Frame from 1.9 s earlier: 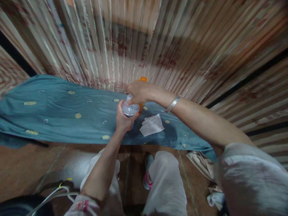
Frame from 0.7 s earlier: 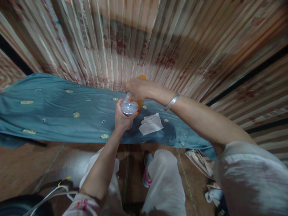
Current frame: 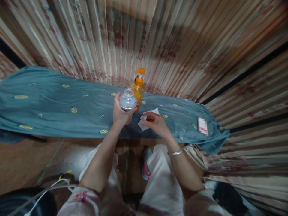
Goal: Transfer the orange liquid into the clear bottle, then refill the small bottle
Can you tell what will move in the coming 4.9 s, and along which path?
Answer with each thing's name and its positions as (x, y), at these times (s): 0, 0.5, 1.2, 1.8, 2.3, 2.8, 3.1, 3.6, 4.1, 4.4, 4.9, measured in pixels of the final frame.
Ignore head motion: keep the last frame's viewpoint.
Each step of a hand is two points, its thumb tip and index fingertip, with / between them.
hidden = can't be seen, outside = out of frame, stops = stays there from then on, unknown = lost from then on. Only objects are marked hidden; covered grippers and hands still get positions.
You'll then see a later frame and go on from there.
small translucent bottle cap: (144, 118) (134, 125) stops
orange translucent soap bottle: (138, 91) (138, 91) (138, 91) (138, 91) (138, 93) (155, 96) (157, 106) (158, 106) (160, 106) (157, 107) (157, 107)
orange pump dispenser with tube: (140, 76) (140, 76) (140, 76) (140, 76) (141, 75) (177, 69) (176, 84) (173, 89) (181, 87) stops
left hand: (137, 109)/(120, 92) (136, 110)/(116, 93) (134, 114)/(112, 96) (138, 118)/(115, 99) (148, 126)/(143, 112) (154, 126)/(142, 107) (160, 125)/(143, 104) (158, 117)/(145, 100) stops
right hand: (140, 121)/(141, 117) (132, 128)/(132, 123) (135, 125)/(136, 119) (137, 94)/(143, 82) (134, 95)/(139, 85) (153, 94)/(162, 86) (155, 106)/(164, 97) (158, 104)/(164, 96) (161, 96)/(163, 96) stops

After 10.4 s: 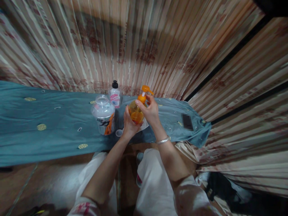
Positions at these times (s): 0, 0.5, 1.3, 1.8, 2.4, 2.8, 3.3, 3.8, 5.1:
orange translucent soap bottle: (136, 113) (137, 112) (138, 111) (138, 111) (138, 112) (136, 111) (134, 112) (133, 113) (135, 122)
orange pump dispenser with tube: (144, 94) (144, 93) (152, 81) (193, 53) (198, 53) (246, 37) (179, 83) (154, 115) (130, 105)
left hand: (142, 122)/(128, 106) (143, 122)/(128, 106) (142, 122)/(128, 106) (142, 122)/(128, 105) (142, 122)/(128, 106) (141, 122)/(127, 105) (139, 123)/(124, 105) (138, 125)/(123, 106) (137, 132)/(124, 113)
right hand: (136, 100)/(142, 96) (138, 99)/(139, 97) (145, 89)/(146, 84) (181, 62)/(183, 60) (194, 56)/(187, 62) (235, 45)/(222, 50) (173, 86)/(175, 88) (151, 111)/(154, 117) (128, 107)/(128, 104)

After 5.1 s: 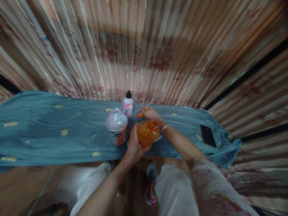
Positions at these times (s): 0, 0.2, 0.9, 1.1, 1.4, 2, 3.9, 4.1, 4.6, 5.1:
large clear plastic bottle with silver and orange label: (117, 128) (117, 128) (117, 128) (117, 128) (117, 128) (117, 128) (118, 125) (119, 122) (119, 123) (160, 128)
orange translucent soap bottle: (148, 133) (148, 133) (148, 131) (149, 129) (148, 127) (151, 127) (26, 147) (25, 149) outside (106, 125)
left hand: (150, 145)/(136, 123) (150, 145)/(136, 124) (152, 143)/(137, 122) (154, 143)/(138, 121) (153, 141)/(136, 119) (153, 140)/(139, 119) (95, 161)/(33, 143) (92, 162)/(29, 145) (81, 164)/(14, 152) (130, 140)/(105, 122)

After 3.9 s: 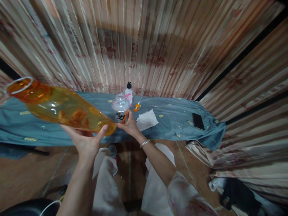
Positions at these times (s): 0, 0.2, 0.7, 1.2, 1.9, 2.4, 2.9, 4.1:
large clear plastic bottle with silver and orange label: (121, 110) (121, 108) (122, 109) (155, 108) (169, 117) (170, 115) (172, 119) (173, 121)
orange translucent soap bottle: (65, 109) (61, 114) (45, 115) (112, 107) (146, 110) stops
left hand: (108, 126)/(67, 110) (105, 129)/(61, 114) (98, 130)/(53, 117) (132, 119)/(111, 105) (149, 121)/(138, 106) stops
right hand: (113, 124)/(128, 108) (113, 122)/(127, 110) (114, 119)/(124, 113) (145, 117)/(150, 111) (161, 125)/(167, 120) (161, 122)/(169, 118) (162, 127)/(169, 123) (164, 138)/(168, 132)

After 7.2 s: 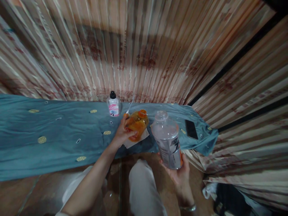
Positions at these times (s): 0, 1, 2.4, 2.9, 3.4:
large clear plastic bottle with silver and orange label: (167, 141) (169, 141) (177, 135) (177, 133) (181, 133)
left hand: (137, 131)/(128, 114) (140, 133)/(133, 120) unknown
right hand: (182, 152)/(170, 147) (185, 148)/(176, 141) (197, 145)/(191, 139) (198, 141)/(191, 135) (203, 141)/(193, 134)

